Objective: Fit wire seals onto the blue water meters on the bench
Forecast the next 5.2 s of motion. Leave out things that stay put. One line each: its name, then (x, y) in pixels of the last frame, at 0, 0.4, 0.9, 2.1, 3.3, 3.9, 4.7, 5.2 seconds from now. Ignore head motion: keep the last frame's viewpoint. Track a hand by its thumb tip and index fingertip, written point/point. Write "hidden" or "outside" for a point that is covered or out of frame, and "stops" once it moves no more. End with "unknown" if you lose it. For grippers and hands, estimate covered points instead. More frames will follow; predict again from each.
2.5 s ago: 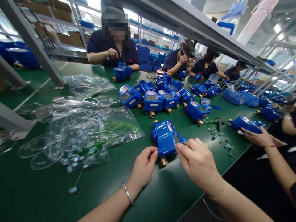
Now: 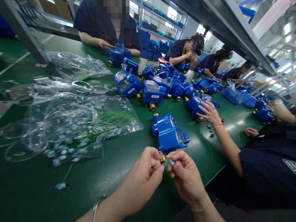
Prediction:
blue water meter: (169, 134) (169, 134) (169, 134) (169, 134) (169, 134) (169, 134) (169, 134) (165, 125)
pale blue seal with green wire: (172, 162) (171, 164) (169, 166) (164, 166) (162, 164) (162, 160) (160, 155) (169, 158)
left hand: (163, 166)/(161, 163) (163, 167)/(162, 164) (161, 168)/(160, 167) (164, 164)/(167, 167) (162, 163)/(164, 165) (161, 159)/(164, 160) (160, 153)/(161, 153) (169, 155)/(166, 153)
right hand: (175, 165)/(174, 161) (174, 167)/(174, 163) (169, 173)/(172, 166) (168, 166)/(162, 177) (164, 172)/(160, 168) (166, 160)/(159, 172) (170, 154)/(195, 142) (178, 156)/(183, 140)

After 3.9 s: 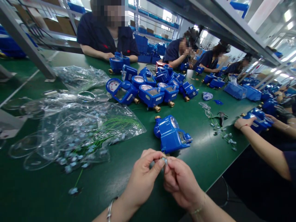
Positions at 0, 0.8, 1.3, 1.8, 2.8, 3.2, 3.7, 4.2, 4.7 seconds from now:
blue water meter: (172, 136) (172, 135) (167, 126) stops
pale blue seal with green wire: (165, 161) (162, 156) (171, 159) (177, 153) (176, 152) (177, 148) (175, 147) (173, 148) (174, 143)
left hand: (164, 160)/(167, 161) (162, 155)/(164, 154) (172, 156)/(169, 154) (178, 147)/(177, 153) (184, 143)/(180, 153) (189, 142)/(183, 152) (182, 142)/(182, 151) (181, 140)/(178, 149) (183, 138)/(181, 148)
right hand: (168, 160)/(163, 173) (173, 155)/(197, 141) (181, 156)/(185, 140) (186, 157)/(184, 150) (183, 155)/(181, 154) (184, 155)/(182, 154) (182, 153)/(181, 153) (180, 151)/(178, 152) (179, 145)/(180, 152)

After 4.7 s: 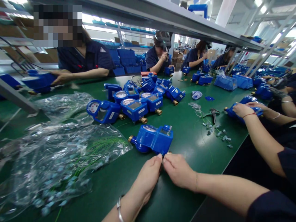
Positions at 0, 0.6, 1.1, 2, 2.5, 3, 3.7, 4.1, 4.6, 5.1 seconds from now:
blue water meter: (153, 139) (153, 139) (153, 139) (157, 147) (148, 154) (130, 159) (123, 162) stops
pale blue seal with green wire: (59, 215) (59, 215) (59, 215) hidden hidden outside (154, 196) (134, 194) (120, 196) (113, 201)
left hand: (165, 154)/(166, 164) (164, 150)/(165, 161) (163, 151)/(160, 161) (86, 211)/(84, 207) unknown
right hand: (164, 161)/(165, 169) (164, 156)/(165, 163) (165, 163)/(165, 163) (173, 150)/(178, 135) (155, 170)/(158, 150) (140, 178)/(141, 157) (160, 177)/(155, 176) (151, 177)/(148, 173) (138, 185)/(139, 178) (133, 185)/(134, 183)

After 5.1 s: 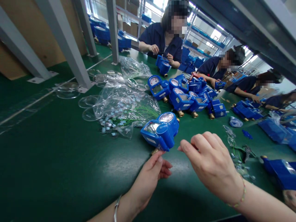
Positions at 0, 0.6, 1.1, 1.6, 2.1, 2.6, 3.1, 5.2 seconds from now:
pale blue seal with green wire: (175, 150) (183, 157) (188, 162) (188, 162) (185, 162) (184, 163) (185, 162) hidden
left hand: (162, 158)/(166, 153) (171, 166)/(170, 177) (161, 188)/(157, 205) (174, 167)/(173, 171) (167, 165)/(164, 169) (167, 168)/(165, 173) (168, 167)/(166, 173) unknown
right hand: (185, 151)/(184, 150) (177, 153)/(172, 151) (181, 161)/(179, 155) (186, 165)/(183, 158) (186, 165)/(183, 160) (181, 174)/(182, 162) (181, 175)/(185, 155) (174, 166)/(169, 164)

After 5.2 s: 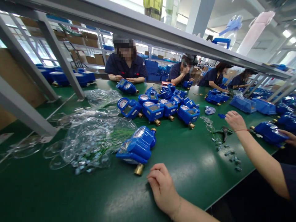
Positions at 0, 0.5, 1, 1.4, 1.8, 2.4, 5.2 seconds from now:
pale blue seal with green wire: hidden hidden hidden (151, 171) (156, 169) (157, 173) hidden
right hand: (153, 180)/(148, 180) (154, 179)/(149, 179) (154, 182)/(149, 180) (156, 171)/(151, 169) (159, 173)/(160, 161) (155, 182)/(159, 165) unknown

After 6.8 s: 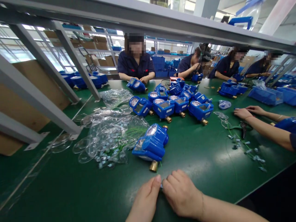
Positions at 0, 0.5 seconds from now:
right hand: (165, 193)/(164, 192) (167, 187)/(166, 187)

